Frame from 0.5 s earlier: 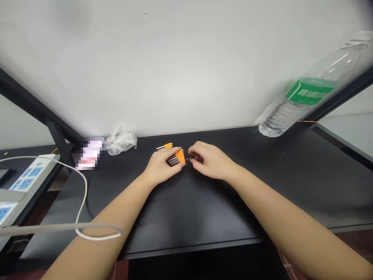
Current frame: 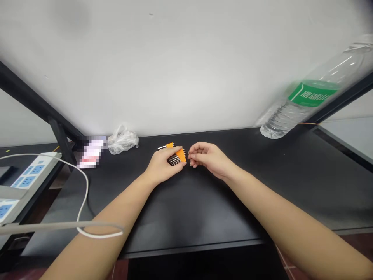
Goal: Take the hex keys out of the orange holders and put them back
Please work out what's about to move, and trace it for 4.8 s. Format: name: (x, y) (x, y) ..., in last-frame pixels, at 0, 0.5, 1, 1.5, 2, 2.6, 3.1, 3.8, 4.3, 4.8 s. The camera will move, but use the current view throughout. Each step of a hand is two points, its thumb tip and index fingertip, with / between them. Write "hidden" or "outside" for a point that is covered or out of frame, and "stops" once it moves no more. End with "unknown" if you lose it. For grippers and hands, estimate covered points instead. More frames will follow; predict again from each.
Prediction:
bunch of metal hex keys: (175, 159) (176, 160) (183, 155) (185, 159) (182, 160) (185, 157) (186, 158) (178, 156) stops
left hand: (183, 163)/(183, 149) (184, 165)/(184, 150) (181, 151)/(182, 160) (186, 155)/(183, 162) (186, 152)/(183, 159) (185, 152)/(183, 160) (186, 154)/(183, 162) (185, 157)/(182, 158) (186, 159)/(183, 159) (189, 159)/(184, 160)
right hand: (190, 158)/(190, 155) (190, 159)/(191, 155) (185, 160)/(183, 155) (184, 157)/(183, 159) (184, 157)/(183, 159) (186, 157)/(184, 160) (187, 153)/(186, 162) (187, 161)/(180, 156) (187, 158)/(182, 150) (187, 158)/(181, 157)

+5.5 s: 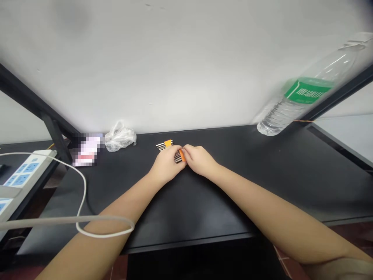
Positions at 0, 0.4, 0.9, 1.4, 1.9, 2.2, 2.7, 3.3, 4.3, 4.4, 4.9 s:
orange hex key holder: (182, 156) (181, 158) (179, 159) (175, 161) (174, 158) (175, 157) (175, 157) (175, 157) (174, 153) stops
bunch of metal hex keys: (178, 158) (177, 159) (188, 154) (191, 154) (189, 155) stops
left hand: (184, 161)/(185, 152) (182, 163)/(180, 161) (181, 165)/(175, 163) (177, 167)/(176, 160) (176, 164)/(173, 160) (176, 164)/(175, 157) (177, 164)/(175, 159) (177, 164)/(175, 159) (176, 160)/(176, 147) (176, 159)/(175, 146) (178, 158)/(178, 144)
right hand: (184, 151)/(185, 157) (187, 156)/(187, 156) (194, 150)/(195, 150) (199, 146)/(197, 145) (197, 156)/(189, 152) (197, 155)/(191, 150) (202, 150)/(193, 149) (199, 152)/(193, 148) (199, 161)/(198, 163) (199, 159)/(198, 161) (195, 153)/(196, 155)

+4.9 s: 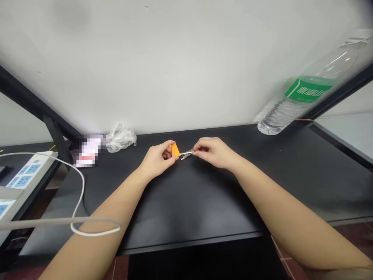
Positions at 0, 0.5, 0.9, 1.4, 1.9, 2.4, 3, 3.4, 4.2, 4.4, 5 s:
orange hex key holder: (175, 151) (179, 154) (180, 156) (178, 152) (178, 153) (182, 156) (179, 154) (179, 154) (182, 155) (183, 156) (179, 156)
bunch of metal hex keys: (187, 155) (187, 154) (189, 154) (190, 153) (187, 153) (188, 155) (190, 153) (188, 152) (176, 158) (176, 159) (190, 151)
left hand: (178, 158)/(178, 144) (181, 160)/(181, 148) (181, 164)/(183, 151) (180, 159)/(182, 146) (180, 160)/(182, 148) (184, 164)/(186, 155) (181, 162)/(183, 149) (180, 161)/(182, 148) (184, 163)/(185, 151) (185, 165)/(185, 150) (181, 163)/(183, 152)
right hand: (195, 154)/(196, 155) (192, 157)/(190, 154) (198, 157)/(193, 156) (202, 156)/(201, 158) (197, 153)/(193, 156) (196, 155)/(191, 155) (202, 161)/(202, 161) (199, 151)/(195, 153) (188, 157)/(186, 156) (188, 157)/(187, 157) (197, 151)/(194, 151)

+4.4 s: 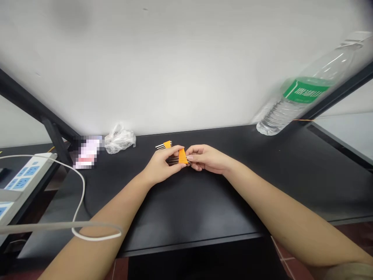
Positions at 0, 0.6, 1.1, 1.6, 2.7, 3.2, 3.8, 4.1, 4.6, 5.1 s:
bunch of metal hex keys: (175, 160) (189, 152) (189, 152) (190, 153) (175, 161) stops
left hand: (184, 166)/(185, 151) (181, 164)/(183, 153) (181, 165)/(183, 154) (182, 166)/(183, 155) (183, 167)/(185, 157) (183, 169)/(185, 158) (183, 168)/(186, 157) (183, 168)/(185, 157) (183, 168)/(185, 157) (186, 169)/(187, 160)
right hand: (188, 158)/(187, 159) (196, 152)/(194, 152) (199, 155)/(197, 156) (200, 159)/(201, 160) (198, 152)/(193, 152) (197, 153)/(192, 153) (203, 161)/(203, 162) (200, 159)/(198, 161) (198, 157)/(194, 160) (192, 160)/(187, 163)

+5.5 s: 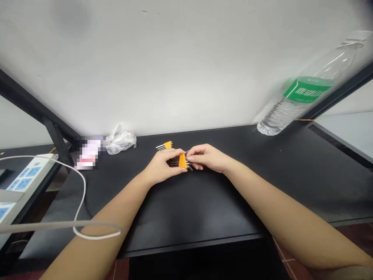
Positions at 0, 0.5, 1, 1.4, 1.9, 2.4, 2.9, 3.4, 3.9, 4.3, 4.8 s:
right hand: (189, 160)/(188, 161) (188, 158)/(189, 163) (194, 151)/(192, 152) (197, 149)/(193, 150) (204, 148)/(202, 149) (205, 152)/(205, 150) (199, 150)/(198, 151) (198, 150)/(198, 152) (196, 153)/(195, 156) (192, 157)/(186, 162) (200, 158)/(199, 160)

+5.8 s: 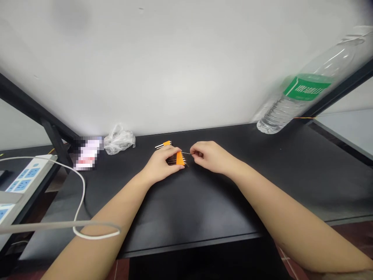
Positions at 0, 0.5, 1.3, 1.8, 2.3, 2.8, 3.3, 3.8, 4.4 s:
orange hex key holder: (180, 159) (183, 162) (200, 146) (207, 141) stops
orange hex key holder: (167, 143) (167, 143) (167, 146) (175, 153) (181, 157) (178, 154) (172, 156) (172, 156) (176, 159)
bunch of metal hex keys: (174, 160) (176, 163) (193, 146) (198, 146) (204, 145) hidden hidden hidden hidden
bunch of metal hex keys: (160, 145) (160, 145) (170, 146) (178, 151) (175, 159) (184, 151) (188, 151) (187, 158) (188, 160)
left hand: (183, 167)/(184, 154) (186, 170)/(188, 158) (173, 157)/(169, 139) (179, 161)/(179, 149) (186, 166)/(186, 154) (183, 162)/(181, 152) (177, 163)/(175, 155) (177, 162)/(174, 154) (180, 166)/(179, 155)
right hand: (197, 156)/(194, 158) (192, 155)/(189, 158) (198, 145)/(199, 146) (196, 142)/(195, 135) (184, 154)/(179, 148) (187, 149)/(184, 145) (190, 144)/(189, 144) (188, 152)/(186, 152) (189, 155)/(187, 147)

